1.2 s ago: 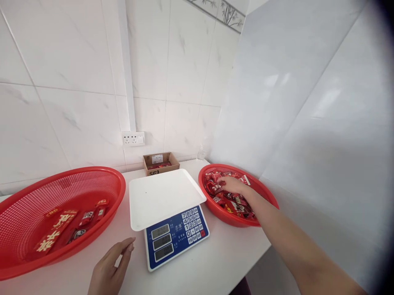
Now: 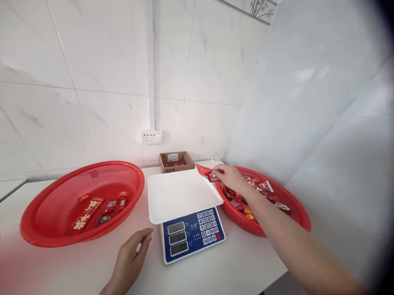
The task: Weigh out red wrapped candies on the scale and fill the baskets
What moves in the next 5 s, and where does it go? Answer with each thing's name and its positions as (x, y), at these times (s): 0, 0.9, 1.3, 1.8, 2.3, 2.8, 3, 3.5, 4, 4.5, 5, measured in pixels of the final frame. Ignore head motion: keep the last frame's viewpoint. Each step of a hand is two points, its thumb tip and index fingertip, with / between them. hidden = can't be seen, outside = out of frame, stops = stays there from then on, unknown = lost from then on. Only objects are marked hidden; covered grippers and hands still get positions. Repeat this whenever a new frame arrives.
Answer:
red square packet with colourful picture: (206, 172) (184, 186) stops
handful of small dark red candies: hidden hidden hidden hidden (281, 191) (248, 175) (252, 174) (264, 204) (279, 197) (226, 182) (199, 186)
right hand: (213, 172)/(211, 175) (249, 209)/(244, 192) (256, 188)/(255, 180) (261, 218)/(256, 207) (276, 192)/(274, 189) (244, 177)/(242, 172) (251, 177)/(247, 173) (260, 212)/(255, 196) (271, 198)/(270, 195) (224, 184)/(224, 178) (195, 188)/(196, 182)

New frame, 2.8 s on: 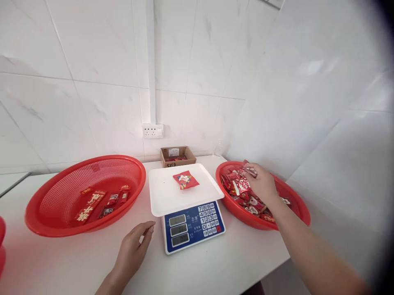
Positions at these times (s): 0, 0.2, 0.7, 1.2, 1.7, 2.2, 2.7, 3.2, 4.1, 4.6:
red square packet with colourful picture: (185, 180) (185, 180) (185, 180) (185, 180) (185, 180) (185, 180) (185, 180) (174, 182) (174, 182) (171, 184)
handful of small dark red candies: (249, 170) (253, 169) (264, 198) (278, 192) (227, 176) (200, 181) (200, 182) (188, 186) (189, 186) (180, 184)
right hand: (245, 172)/(243, 167) (252, 172)/(248, 168) (260, 206)/(255, 191) (271, 193)/(270, 190) (225, 178)/(225, 173) (196, 183)/(196, 177) (201, 184)/(202, 175) (184, 188)/(182, 180) (186, 192)/(189, 177) (171, 190)/(170, 178)

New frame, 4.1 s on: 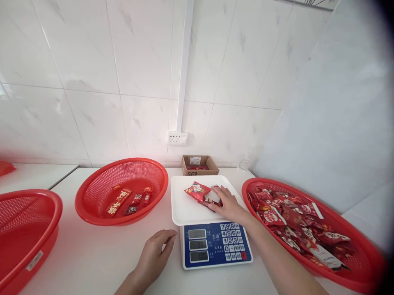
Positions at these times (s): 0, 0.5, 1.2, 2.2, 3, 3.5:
handful of small dark red candies: (212, 198) (203, 195) (211, 200) stops
right hand: (209, 204)/(212, 188) (194, 199)/(193, 187) (302, 238)/(300, 230) (316, 229)/(315, 227) (261, 216)/(259, 209) (282, 235)/(281, 232)

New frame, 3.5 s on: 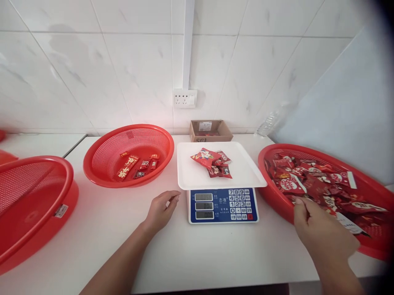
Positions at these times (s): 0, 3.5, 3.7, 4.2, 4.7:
red square packet with colourful picture: (204, 157) (204, 157) (207, 157) (201, 155) (190, 157)
left hand: (176, 198)/(180, 195) (189, 174)/(190, 152) (234, 180)/(228, 156) (218, 179)/(217, 156) (191, 143)/(188, 139)
right hand: (299, 201)/(296, 198) (293, 207)/(290, 199) (295, 206)/(291, 199) (298, 208)/(293, 200) (299, 208)/(294, 199)

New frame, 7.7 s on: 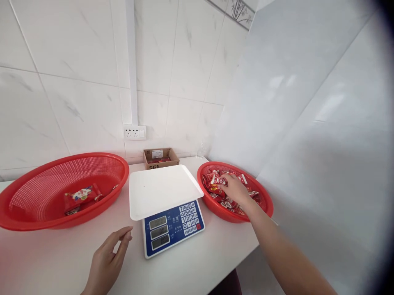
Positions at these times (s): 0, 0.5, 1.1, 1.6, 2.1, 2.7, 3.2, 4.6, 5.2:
red candy packet with white round logo: (217, 179) (161, 188) stops
handful of red and orange candies: hidden hidden (238, 198) (241, 184) (217, 170) (184, 180) (183, 188) (169, 179) (169, 179)
left hand: (131, 236)/(132, 231) (128, 235)/(128, 230) (131, 237)/(131, 230) (132, 237)/(132, 231) (132, 234)/(134, 231) (129, 235)/(134, 232) (131, 236)/(135, 232) (137, 240)/(139, 236) (136, 239)/(137, 235)
right hand: (219, 184)/(219, 177) (220, 180)/(219, 172) (231, 202)/(233, 190) (236, 186)/(236, 183) (215, 171)/(214, 175) (183, 178)/(186, 183) (182, 182)/(183, 180) (227, 207)/(220, 200) (234, 191)/(238, 195)

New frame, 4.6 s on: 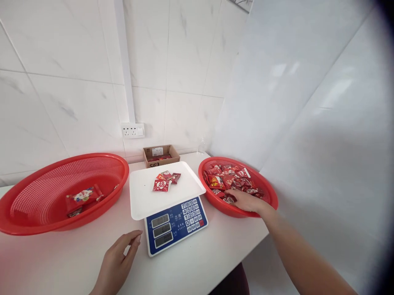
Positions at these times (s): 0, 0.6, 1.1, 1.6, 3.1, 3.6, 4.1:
few small red wrapped candies: hidden (238, 188) (228, 195) (237, 184) (175, 192) stops
right hand: (230, 203)/(223, 196) (236, 186)/(240, 190) (229, 202)/(223, 195) (239, 187)/(233, 185) (179, 193)/(175, 187) (174, 192)/(172, 185) (209, 195)/(207, 189)

